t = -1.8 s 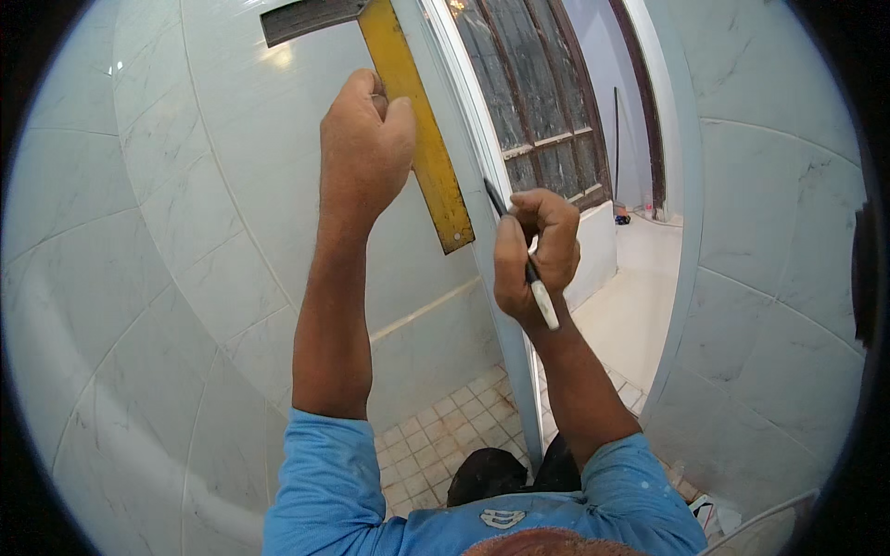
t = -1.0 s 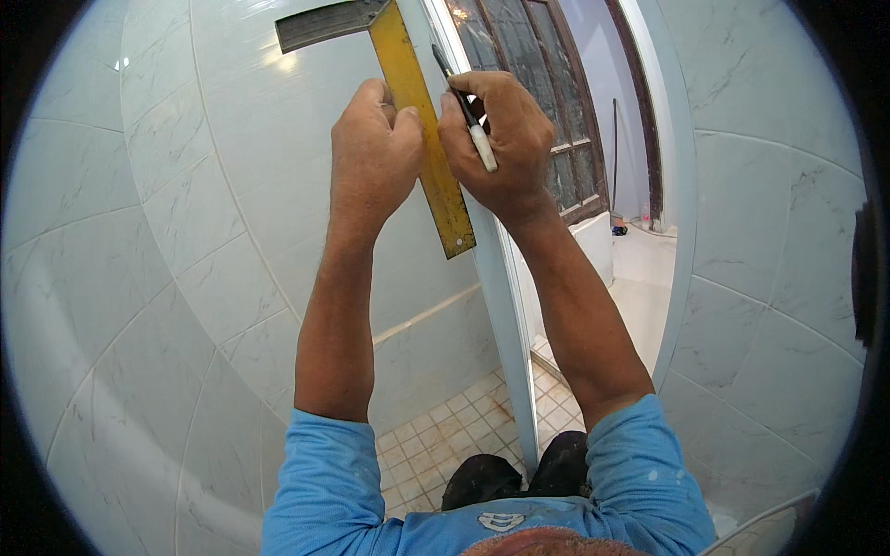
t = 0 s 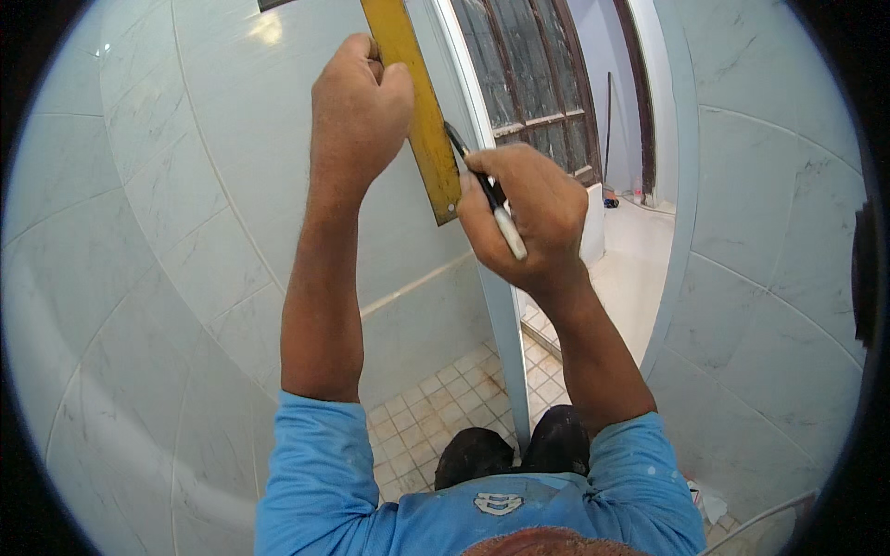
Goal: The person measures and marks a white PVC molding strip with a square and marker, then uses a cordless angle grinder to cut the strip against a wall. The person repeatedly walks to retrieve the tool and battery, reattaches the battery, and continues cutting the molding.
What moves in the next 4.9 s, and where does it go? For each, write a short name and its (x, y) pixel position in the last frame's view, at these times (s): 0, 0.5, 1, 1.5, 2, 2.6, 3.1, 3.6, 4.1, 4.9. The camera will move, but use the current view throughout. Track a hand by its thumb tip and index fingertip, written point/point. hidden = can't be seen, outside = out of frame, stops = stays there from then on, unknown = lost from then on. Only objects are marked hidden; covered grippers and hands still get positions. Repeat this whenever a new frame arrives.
yellow try square with gray metal stock: (416, 83) (426, 115) (369, 124) (380, 249) (391, 264) (397, 272) (596, 349) (642, 394) (611, 416) (621, 428)
black marker with white cap: (489, 195) (501, 266) (577, 280) (540, 292) (515, 251) (551, 285) (628, 380) (647, 414) (611, 433) (606, 422)
blue-faced metal door lock: hidden hidden hidden hidden hidden hidden hidden (615, 427) (615, 427) (611, 449)
left hand: (394, 70)/(392, 71) (400, 62)/(391, 55) (345, 96)/(347, 87) (388, 273)/(392, 265) (405, 295)/(409, 285) (408, 303)/(409, 295) (565, 397)/(569, 383) (569, 404)/(575, 405) (560, 463)/(561, 463) (531, 477)/(537, 473)
right hand: (476, 183)/(478, 177) (490, 254)/(492, 240) (555, 288)/(569, 265) (520, 266)/(523, 237) (495, 215)/(504, 196) (527, 221)/(529, 204) (571, 371)/(612, 334) (637, 414)/(652, 388) (607, 432)/(617, 413) (587, 482)/(602, 482)

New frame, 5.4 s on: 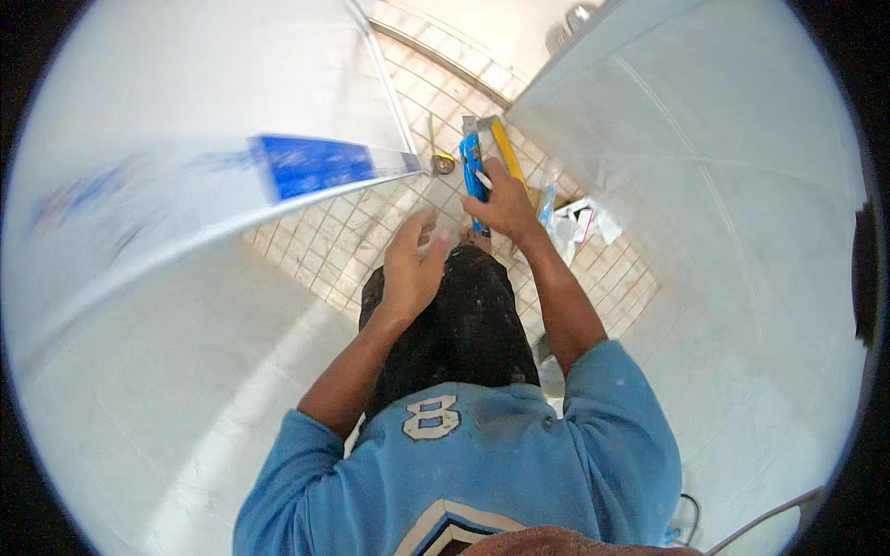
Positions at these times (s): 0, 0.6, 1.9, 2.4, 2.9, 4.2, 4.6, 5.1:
black marker with white cap: (481, 177) (365, 461) (247, 419) (260, 402) (277, 377) hidden (493, 182) (488, 169)
white door with blue-taped frame: (222, 97) (222, 97) (222, 97) (222, 97) (222, 97) (222, 97) (222, 97) (258, 151)
blue-faced metal door lock: (473, 174) hidden hidden hidden (66, 451) (520, 270) (489, 197) (483, 182)
left hand: (444, 235)/(432, 210) (327, 429)/(194, 394) (248, 323)/(173, 278) (250, 322)/(169, 280) (249, 314)/(191, 273) (414, 396)/(391, 358) (413, 230)/(364, 215) (338, 201)/(325, 201)
right hand: (465, 199)/(484, 175) (318, 395)/(338, 406) (275, 295)/(274, 292) (277, 285)/(287, 293) (278, 274)/(279, 277) (514, 273)/(516, 268) (484, 200)/(492, 196) (484, 186)/(490, 187)

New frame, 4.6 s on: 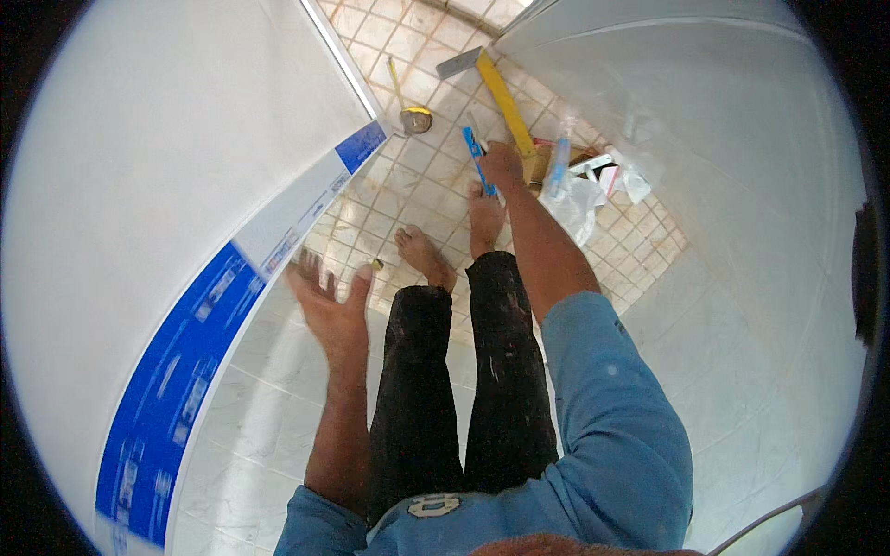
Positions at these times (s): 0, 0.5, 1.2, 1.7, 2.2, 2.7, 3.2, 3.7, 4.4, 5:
black marker with white cap: (481, 142) (472, 123) (477, 136) (477, 136) hidden hidden hidden hidden hidden hidden
white door with blue-taped frame: (153, 167) (197, 163) (106, 234) (64, 215) (43, 232) (43, 232) (43, 232) (43, 232) hidden hidden
blue-faced metal door lock: (478, 160) (470, 139) (462, 139) (462, 139) hidden hidden hidden hidden hidden hidden
left hand: (360, 267)/(297, 253) (249, 266)/(243, 256) (256, 268)/(251, 268) (245, 255)/(244, 250) (173, 15)/(186, 21) unknown
right hand: (476, 156)/(487, 149) (474, 137)/(483, 136) (490, 214)/(497, 205) (363, 8)/(381, 15) unknown

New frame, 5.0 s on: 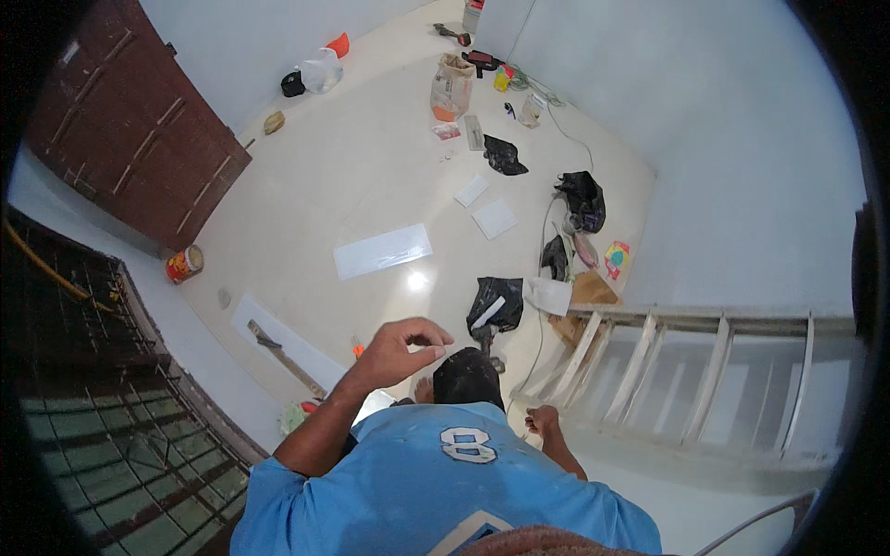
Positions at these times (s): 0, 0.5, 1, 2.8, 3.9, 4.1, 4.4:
cordless angle grinder with red and black battery: (451, 33) (451, 33) (451, 33) (440, 47) outside outside outside
left hand: (438, 351)/(436, 348) outside outside (356, 20)/(355, 25) outside outside outside
right hand: (525, 408)/(526, 414) (513, 227)/(517, 230) (477, 176)/(480, 182) (442, 55)/(444, 56) outside outside outside

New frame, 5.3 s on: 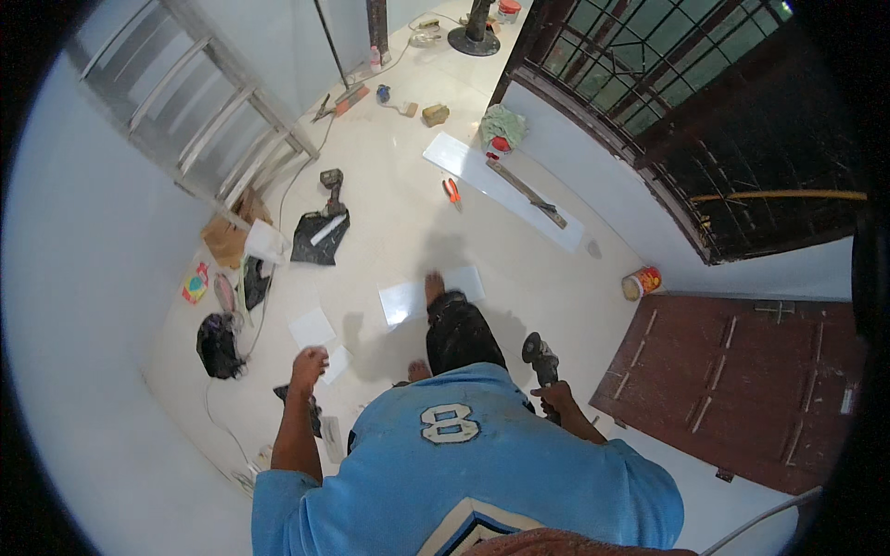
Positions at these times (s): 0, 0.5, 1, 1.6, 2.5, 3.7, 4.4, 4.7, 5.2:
white door with blue-taped frame: hidden hidden hidden (708, 127) (708, 127) (708, 127) (708, 127) (708, 127) (682, 106)
cordless angle grinder with red and black battery: (547, 373) (507, 212) (485, 104) (508, 60) (590, 68) (712, 124) (721, 150) (719, 144) (710, 102)
left hand: (323, 352)/(326, 353) (323, 197)/(324, 206) (335, 79)/(334, 85) (451, 18)/(448, 23) (597, 50)/(589, 50) (712, 75)/(712, 79) (721, 71)/(719, 72) (750, 100)/(751, 106) (741, 108)/(750, 121)
right hand: (530, 392)/(542, 394) (492, 227)/(508, 236) (468, 106)/(491, 118) (489, 56)/(504, 69) (580, 53)/(579, 68) (707, 114)/(708, 126) (716, 144)/(717, 150) (714, 133)/(713, 139) (713, 97)/(706, 99)

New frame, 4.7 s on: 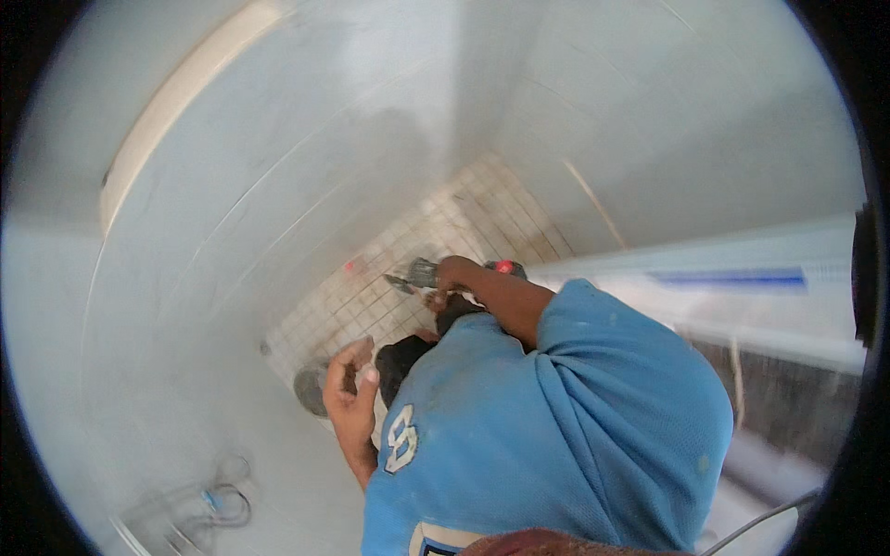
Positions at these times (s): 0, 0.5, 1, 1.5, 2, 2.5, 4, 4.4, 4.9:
white door with blue-taped frame: (751, 299) (628, 341) (621, 328) (636, 335) (625, 312) (640, 321) (604, 326) (610, 328) (613, 346)
cordless angle grinder with red and black battery: (434, 274) (433, 380) (454, 435) (470, 416) (462, 391) (470, 377) (451, 383) (452, 386) (471, 413)
left hand: (375, 373)/(363, 349) (512, 321)/(546, 256) (538, 321)/(572, 279) (527, 330)/(561, 286) (534, 314)/(543, 304) (529, 321)/(541, 308) (521, 310)/(540, 316) (530, 304)/(532, 312) (526, 333)/(545, 338)
right hand: (441, 302)/(446, 289) (409, 397)/(437, 390) (427, 434)/(442, 430) (450, 407)/(457, 415) (449, 380)/(450, 386) (453, 372)/(455, 376) (437, 372)/(435, 371) (439, 377)/(437, 376) (459, 400)/(466, 404)

